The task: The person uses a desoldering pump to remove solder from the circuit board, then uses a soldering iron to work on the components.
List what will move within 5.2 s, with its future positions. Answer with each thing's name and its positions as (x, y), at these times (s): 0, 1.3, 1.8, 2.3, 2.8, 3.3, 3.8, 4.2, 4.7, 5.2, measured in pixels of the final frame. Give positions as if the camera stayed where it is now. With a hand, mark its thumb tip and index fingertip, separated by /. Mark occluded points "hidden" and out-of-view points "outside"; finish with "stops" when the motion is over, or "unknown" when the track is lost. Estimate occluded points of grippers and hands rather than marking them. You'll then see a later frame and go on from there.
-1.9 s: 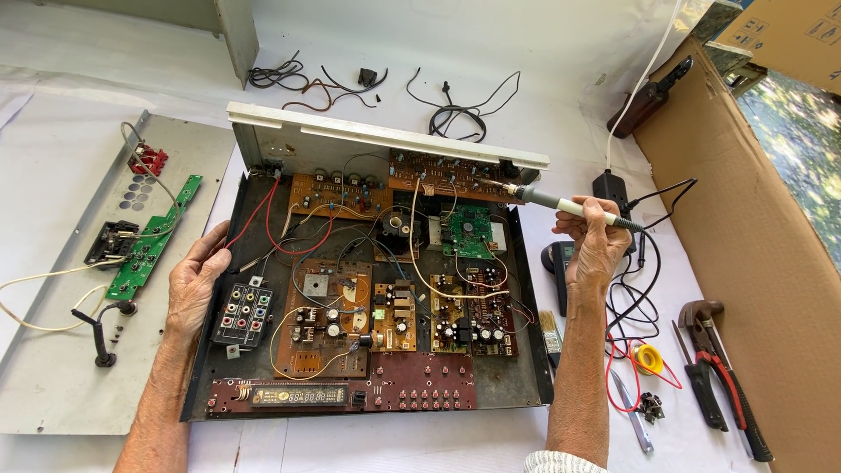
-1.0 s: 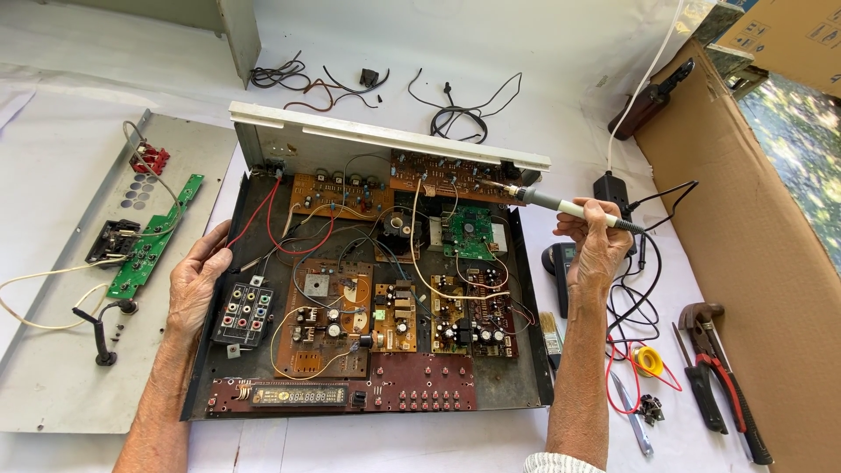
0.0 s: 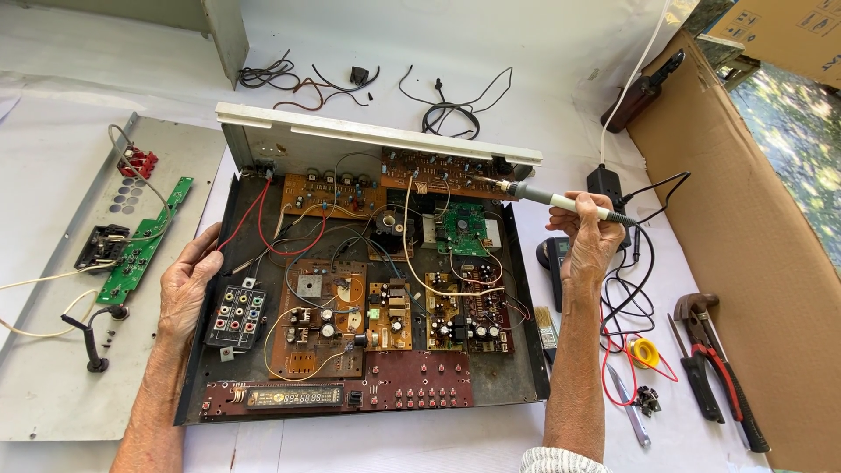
right hand: (582, 195)/(571, 196) (591, 195)/(582, 196) (595, 195)/(584, 195) (597, 194)/(586, 195) (609, 198)/(593, 200) (616, 200)/(598, 202) (614, 199)/(595, 202) (613, 198)/(595, 203) (610, 198)/(592, 202) (598, 196)/(580, 199)

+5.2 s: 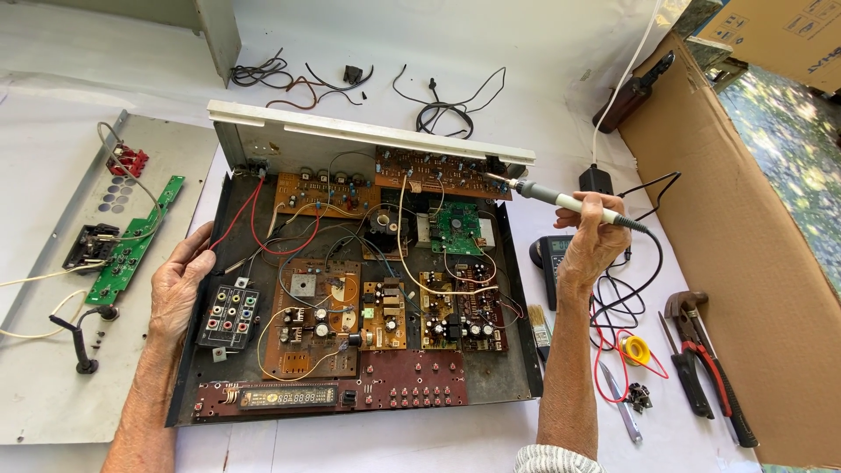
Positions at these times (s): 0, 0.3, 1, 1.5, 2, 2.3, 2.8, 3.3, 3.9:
right hand: (594, 196)/(577, 199) (585, 195)/(570, 198) (577, 200)/(565, 204) (578, 200)/(564, 204) (592, 199)/(577, 202) (611, 199)/(595, 203) stops

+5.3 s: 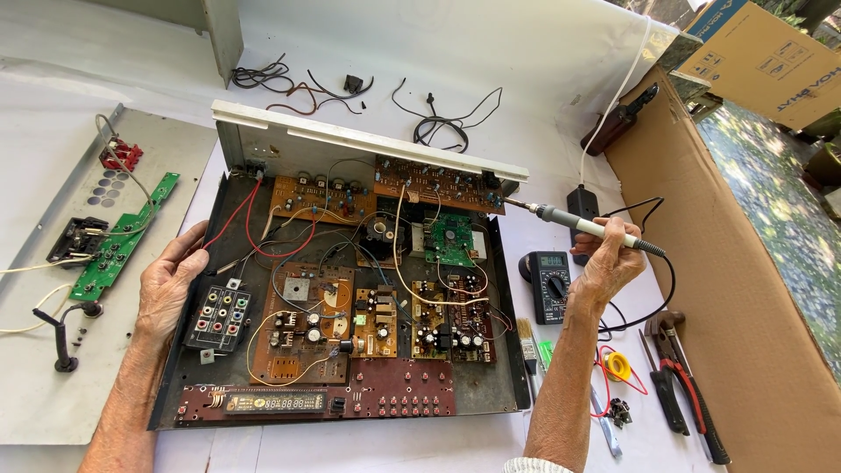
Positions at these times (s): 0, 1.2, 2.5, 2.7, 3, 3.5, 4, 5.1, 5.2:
right hand: (616, 217)/(598, 223) (615, 218)/(599, 223) (596, 220)/(582, 223) (590, 219)/(580, 223) (584, 221)/(574, 225) stops

